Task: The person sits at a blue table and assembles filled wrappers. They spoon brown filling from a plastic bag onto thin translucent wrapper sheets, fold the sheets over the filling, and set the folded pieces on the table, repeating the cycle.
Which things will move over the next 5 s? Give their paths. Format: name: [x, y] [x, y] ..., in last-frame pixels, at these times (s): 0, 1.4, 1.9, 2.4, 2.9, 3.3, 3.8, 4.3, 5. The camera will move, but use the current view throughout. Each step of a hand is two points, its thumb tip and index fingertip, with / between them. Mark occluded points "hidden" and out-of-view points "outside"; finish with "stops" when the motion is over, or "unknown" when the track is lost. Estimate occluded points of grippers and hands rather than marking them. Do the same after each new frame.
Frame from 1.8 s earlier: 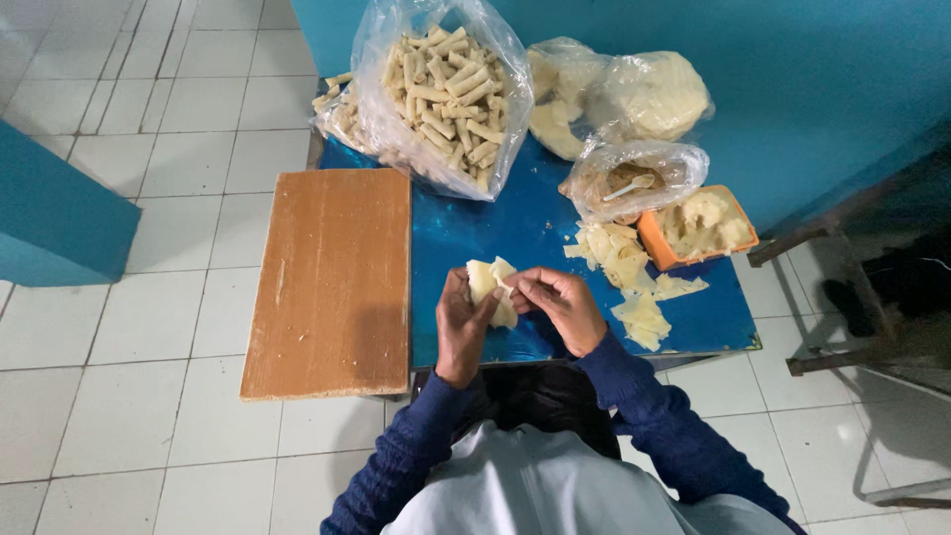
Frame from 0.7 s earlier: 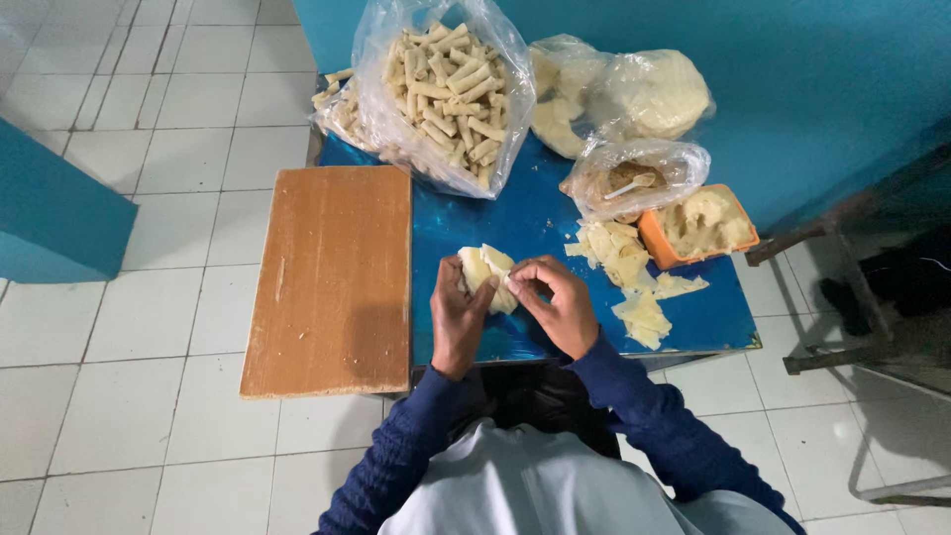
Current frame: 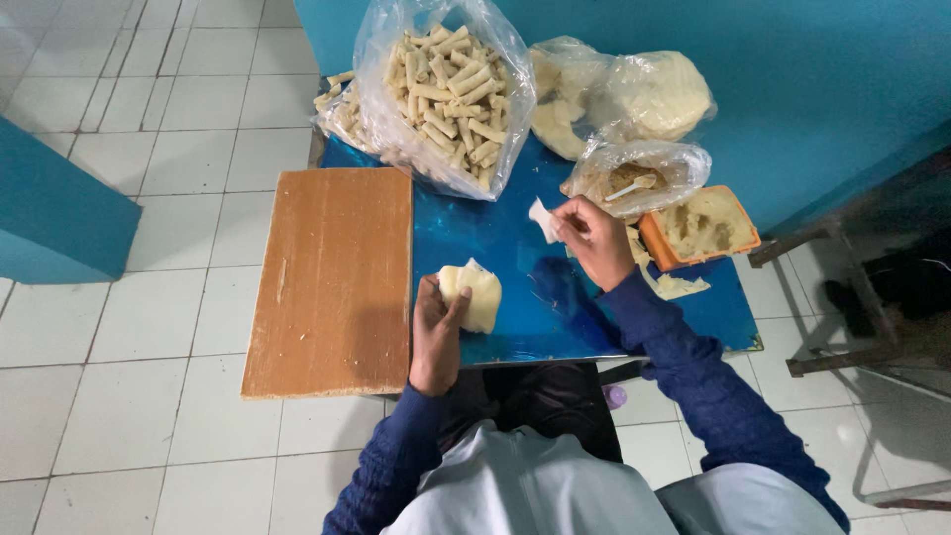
stack of pale yellow wrappers: [471, 294] [465, 291] [465, 288] [446, 285] stops
white plastic spoon: [627, 187] [627, 187] [627, 187] [627, 187] [627, 187] [627, 187] [627, 187] [645, 181] [667, 172]
thin translucent wrapper sheet: [544, 220] [531, 250] stops
thin translucent wrapper sheet: hidden [578, 232] [523, 267] [523, 267] [533, 268] stops
left hand: [465, 288]/[458, 277] [446, 295]/[438, 281] [444, 288]/[437, 258] [478, 287]/[472, 260] [526, 295]/[510, 261] [531, 295]/[513, 261] [532, 291]/[514, 260] [522, 275]/[511, 261] [502, 265]/[501, 255]
right hand: [558, 226]/[559, 225] [579, 245]/[581, 238] [659, 249]/[644, 235] [682, 275]/[682, 260] [559, 268]/[518, 247] [566, 243]/[525, 226] [561, 258]/[519, 244] [641, 213]/[620, 195] [671, 164]/[677, 162]

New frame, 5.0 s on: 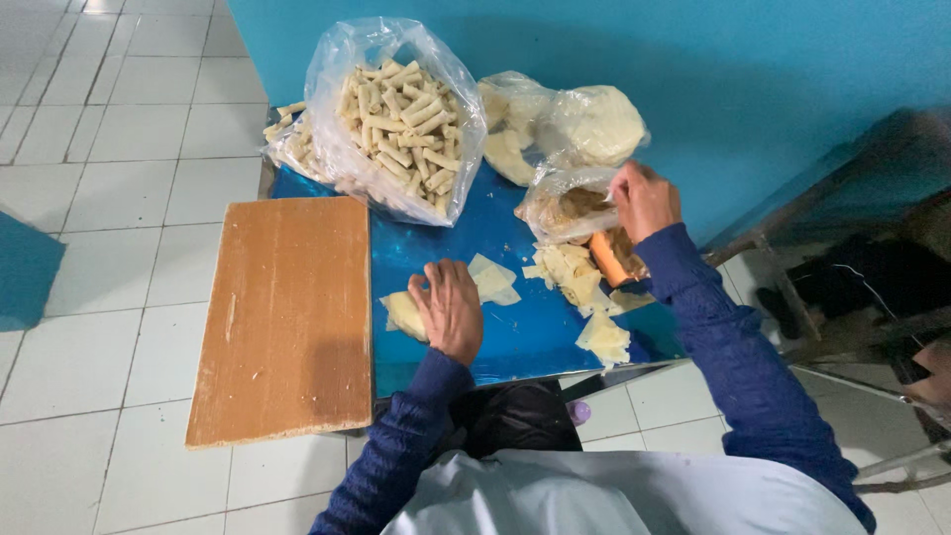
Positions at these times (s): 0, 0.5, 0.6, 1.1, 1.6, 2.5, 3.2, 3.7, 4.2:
white plastic spoon: [611, 195] [590, 205] [592, 207] [610, 203] [514, 264] [567, 219] [577, 211] stops
left hand: [462, 288]/[461, 278] [460, 290]/[463, 263] [460, 290]/[463, 262] [461, 283]/[458, 259] [460, 283]/[442, 245] [469, 280]/[451, 242] [479, 306]/[471, 267] [484, 310]/[474, 274] [477, 309]/[474, 282]
right hand: [615, 187]/[619, 185] [614, 203]/[608, 204] [616, 207]/[608, 206] [644, 207]/[638, 201] [550, 259]/[543, 253] [615, 238]/[604, 224] [508, 272]/[510, 271] [506, 294]/[491, 279] [507, 290]/[488, 279]

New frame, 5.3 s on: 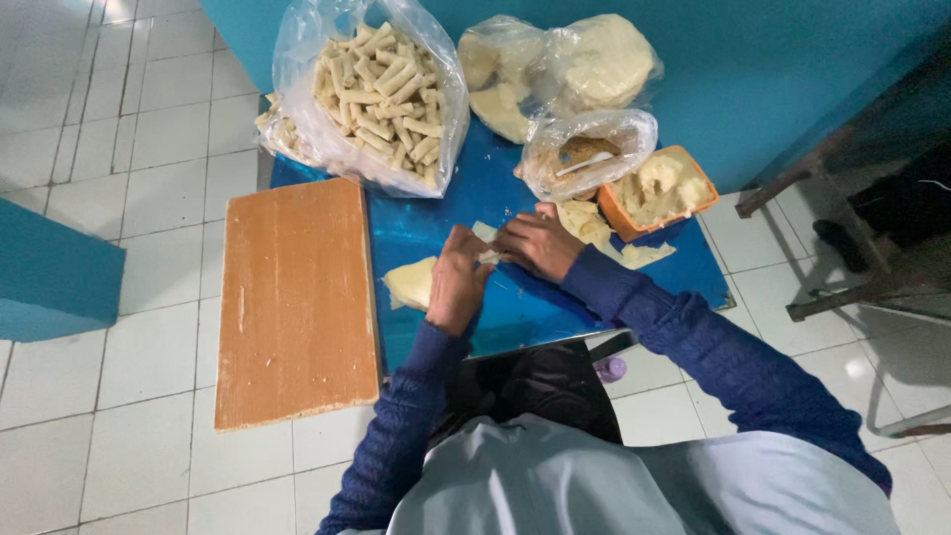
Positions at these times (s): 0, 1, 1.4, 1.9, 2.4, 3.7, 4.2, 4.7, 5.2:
stack of pale yellow wrappers: [412, 282] [412, 282] [412, 282] [439, 282] [449, 280] [466, 286] [468, 293] stops
thin translucent wrapper sheet: [487, 242] [482, 240] [486, 238] [479, 226] [487, 216] hidden hidden hidden hidden
left hand: [487, 265]/[486, 249] [478, 256]/[476, 242] [472, 251]/[476, 243] [420, 276]/[418, 262] [443, 273]/[422, 263] [470, 274]/[466, 263] [458, 275]/[467, 279] [469, 281]/[465, 274] [473, 286]/[470, 279]
right hand: [503, 257]/[496, 247] [494, 247]/[494, 237] [495, 247]/[492, 236] [504, 225]/[476, 203] [498, 221]/[477, 179] [488, 265]/[480, 268] [495, 269]/[487, 275] stops

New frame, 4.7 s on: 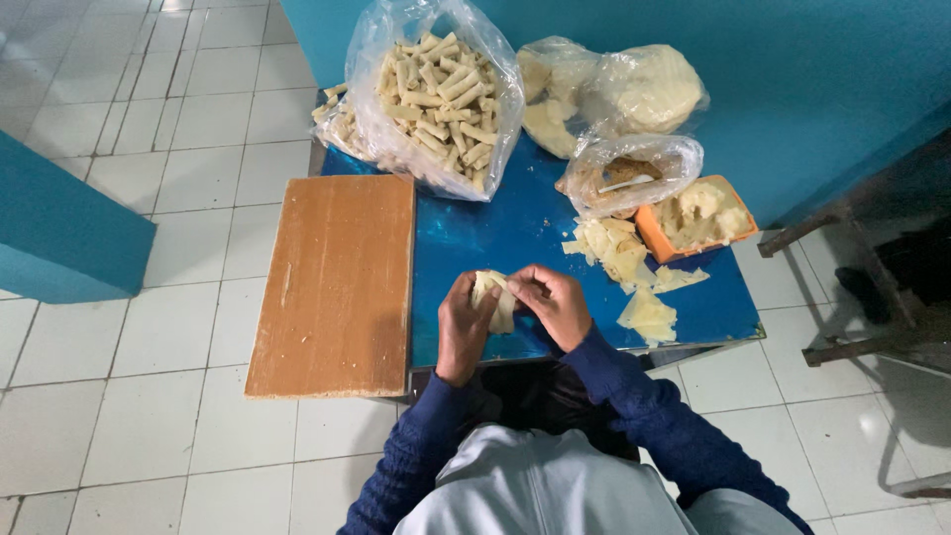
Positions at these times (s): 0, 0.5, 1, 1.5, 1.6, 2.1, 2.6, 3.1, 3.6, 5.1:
stack of pale yellow wrappers: [495, 299] [499, 300] [471, 298] [481, 299] [477, 291] [474, 300] [467, 297] [473, 288] [471, 303] [480, 302]
thin translucent wrapper sheet: hidden hidden [546, 227] [511, 250] stops
thin translucent wrapper sheet: hidden hidden hidden hidden hidden hidden hidden hidden [498, 290] [526, 262]
left hand: [496, 287]/[492, 280] [498, 293]/[495, 286] [466, 293]/[470, 284] [479, 289]/[475, 278] [485, 288]/[481, 276] [470, 295]/[471, 279] [451, 298]/[459, 274] [470, 302]/[469, 286] [475, 300]/[470, 282] [487, 310]/[478, 301]
right hand: [512, 285]/[510, 288] [517, 282]/[512, 288] [556, 228]/[555, 229] [519, 285]/[517, 268] [496, 310]/[503, 287] [546, 242]/[548, 235] [527, 281]/[524, 273] [486, 308]/[490, 288] [510, 287]/[505, 289] [498, 305]/[497, 305]

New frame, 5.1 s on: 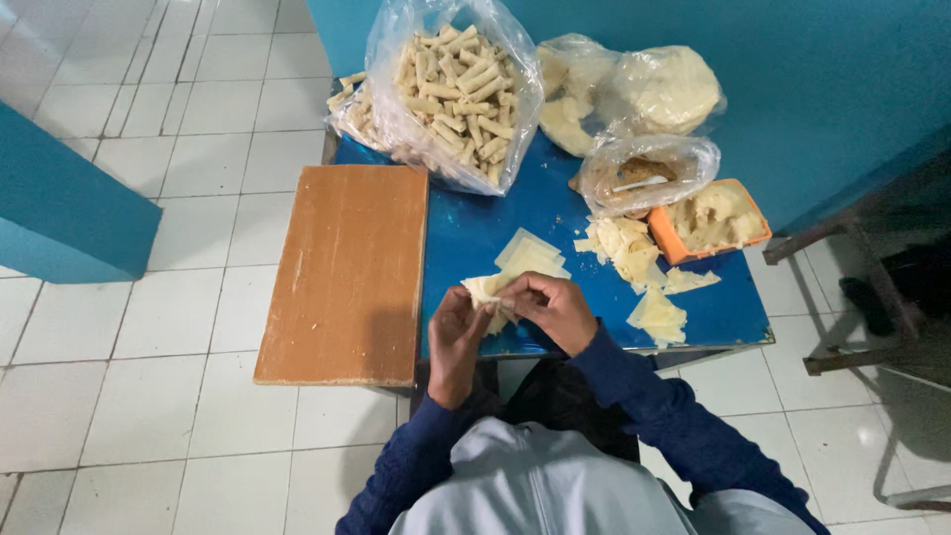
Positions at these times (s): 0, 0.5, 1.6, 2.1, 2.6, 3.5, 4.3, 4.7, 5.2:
stack of pale yellow wrappers: [487, 297] [483, 307] [490, 297] [485, 308] [473, 303] [499, 305] [508, 311] [502, 317] [473, 319]
thin translucent wrapper sheet: hidden [519, 283] [530, 263] [530, 263] hidden hidden hidden hidden hidden
thin translucent wrapper sheet: hidden hidden hidden hidden hidden hidden hidden [557, 290] [530, 286]
left hand: [494, 306]/[485, 297] [475, 306]/[474, 299] [494, 306]/[483, 297] [475, 309]/[475, 293] [466, 306]/[462, 292] [498, 306]/[493, 288] [505, 299]/[501, 295] [487, 308]/[487, 304] [456, 314]/[451, 308]
right hand: [505, 302]/[504, 301] [540, 280]/[537, 280] [500, 308]/[508, 298] [562, 273]/[561, 272] [538, 304]/[537, 293] [513, 302]/[513, 297] [525, 299]/[518, 296] [570, 274]/[563, 269] [541, 311]/[534, 301]

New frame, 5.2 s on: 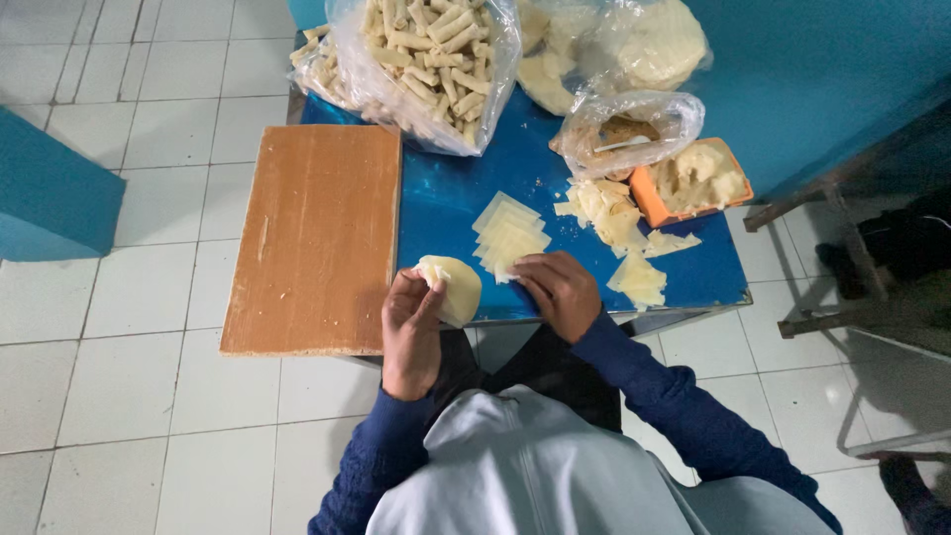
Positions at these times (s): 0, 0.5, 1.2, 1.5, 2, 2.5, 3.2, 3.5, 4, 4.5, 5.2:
stack of pale yellow wrappers: [453, 288] [461, 285] [494, 283] [495, 281] [402, 254] [359, 261] [352, 270] stops
left hand: [436, 284]/[431, 277] [446, 281]/[443, 274] [491, 273]/[487, 271] [490, 268]/[485, 266] [388, 256]/[363, 236] [359, 278]/[310, 231] [487, 315]/[495, 287] [502, 323]/[506, 297] [500, 322]/[503, 295] [500, 326]/[503, 299] [502, 319]/[504, 290]
right hand: [522, 279]/[515, 269] [531, 276]/[519, 266] [517, 271]/[511, 270] [525, 268]/[520, 269] [551, 254]/[549, 245] [525, 307]/[510, 289] [739, 198]/[707, 185] [731, 222]/[701, 196] [717, 231]/[702, 193] [694, 231]/[704, 205] [704, 220]/[698, 209]

